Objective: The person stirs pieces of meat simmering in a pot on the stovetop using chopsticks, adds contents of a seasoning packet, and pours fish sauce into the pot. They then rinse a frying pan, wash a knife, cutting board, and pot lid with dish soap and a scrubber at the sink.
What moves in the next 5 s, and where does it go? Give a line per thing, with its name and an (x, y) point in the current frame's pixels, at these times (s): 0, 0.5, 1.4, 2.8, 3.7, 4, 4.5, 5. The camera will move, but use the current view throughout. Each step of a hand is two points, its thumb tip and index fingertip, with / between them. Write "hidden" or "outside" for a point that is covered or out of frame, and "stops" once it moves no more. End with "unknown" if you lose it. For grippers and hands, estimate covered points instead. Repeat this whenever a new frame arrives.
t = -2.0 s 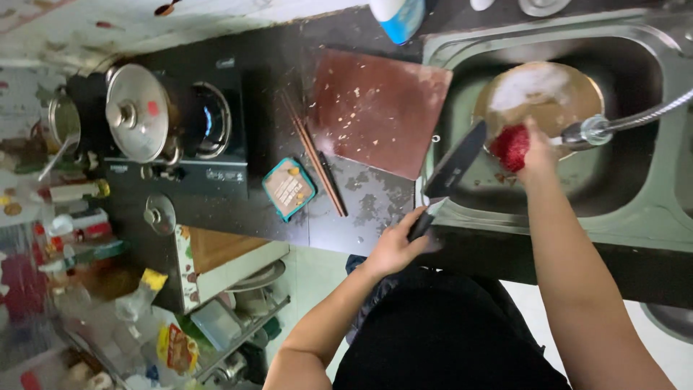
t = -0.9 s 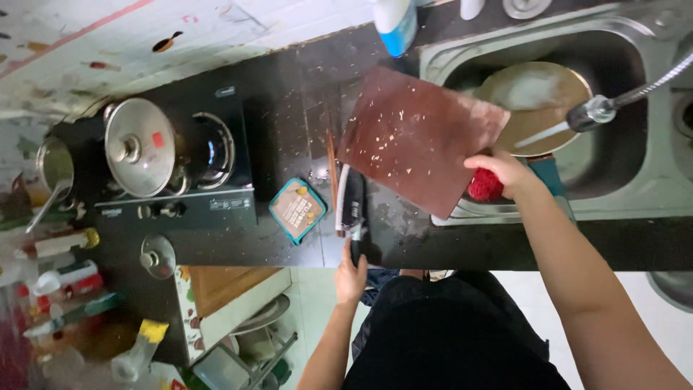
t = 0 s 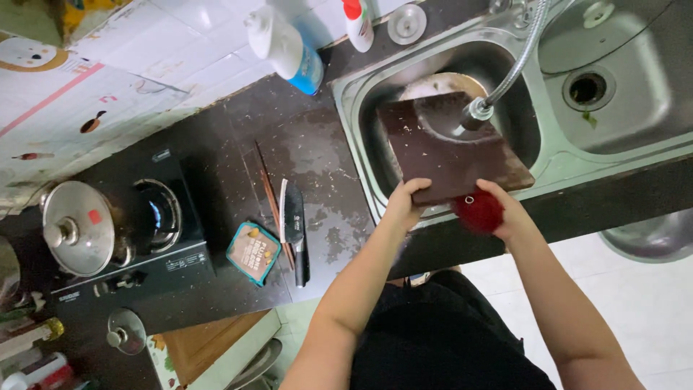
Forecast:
brown cutting board: (453, 148) (457, 129) (448, 116) (416, 161) (613, 230) outside (689, 94) (681, 83)
red mesh scrubber: (478, 211) (456, 153) (446, 90) (409, 122) (426, 106) stops
large glass lid with white knob: (601, 19) (601, 19) (601, 19) (601, 19) (601, 19) (601, 19) (601, 19) outside
left hand: (424, 179)/(423, 170) (438, 172)/(435, 158) (429, 169)/(428, 148) (375, 212)/(375, 190) (498, 254)/(505, 240) (595, 158)/(600, 158) (584, 103)/(565, 136) outside
right hand: (484, 182)/(466, 186) (466, 154)/(457, 138) (439, 105)/(436, 91) (443, 95)/(440, 99) (673, 239)/(638, 208) outside outside outside

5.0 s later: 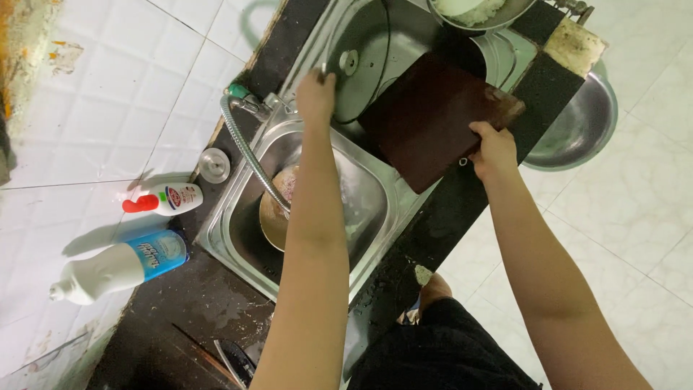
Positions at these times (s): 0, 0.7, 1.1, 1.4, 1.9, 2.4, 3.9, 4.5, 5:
brown cutting board: (439, 119) (408, 126) (397, 125) (366, 177) stops
red mesh scrubber: (305, 192) (305, 192) (305, 192) (305, 192) (305, 192) (298, 216) (331, 227) (316, 238) (318, 242)
large glass lid with white knob: (355, 61) (278, 258) (230, 349) (312, 253) (358, 218) (350, 219) (312, 247) (306, 252) (304, 255)
left hand: (338, 74)/(308, 65) (223, 346)/(220, 331) outside (273, 299)/(277, 289) (298, 216)/(281, 203) (295, 234)/(284, 222) (304, 249)/(300, 236) (308, 252)/(300, 244) (313, 260)/(308, 253)
right hand: (475, 121)/(482, 117) (457, 125)/(461, 138) (457, 117)/(468, 134) (387, 224)/(392, 212) (373, 256)/(370, 219) (367, 256)/(365, 213) (335, 273)/(321, 236) (330, 278)/(318, 234) (327, 284)/(312, 236)

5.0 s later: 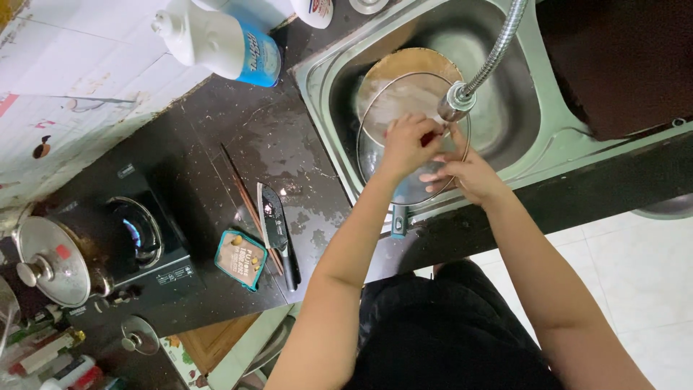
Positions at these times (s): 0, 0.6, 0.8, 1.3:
red mesh scrubber: (429, 136) (397, 132) (398, 119) hidden
large glass lid with white knob: (414, 139) (434, 120) (427, 129) (462, 97)
left hand: (440, 142)/(439, 132) (408, 124)/(404, 120) (440, 135)/(429, 112) (390, 141)/(395, 122)
right hand: (442, 173)/(449, 118) (460, 151)/(472, 107) (459, 166)/(467, 115) (486, 139)/(513, 92)

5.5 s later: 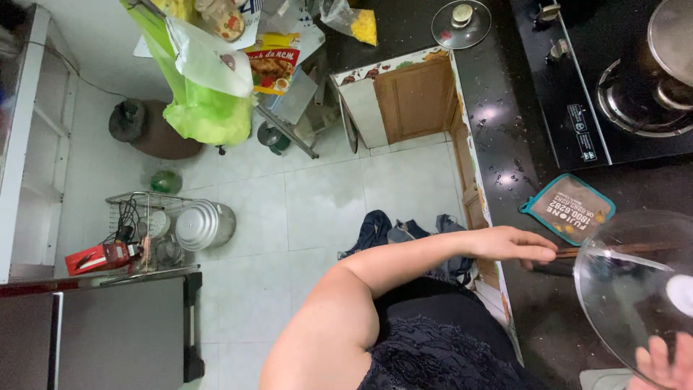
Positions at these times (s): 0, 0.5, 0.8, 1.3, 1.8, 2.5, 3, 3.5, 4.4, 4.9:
large glass lid with white knob: hidden (515, 169) (375, 128) (305, 84) (284, 34) (285, 17) (282, 23) (281, 28) (283, 23) (280, 40)
left hand: (545, 256)/(552, 251) (432, 183)/(450, 173) (325, 157)/(333, 146) (295, 114)/(293, 105) (284, 62)/(285, 57) (284, 31)/(287, 29) (277, 40)/(276, 44) (276, 45)/(282, 45) (275, 42)/(286, 44) (295, 42)/(290, 47)

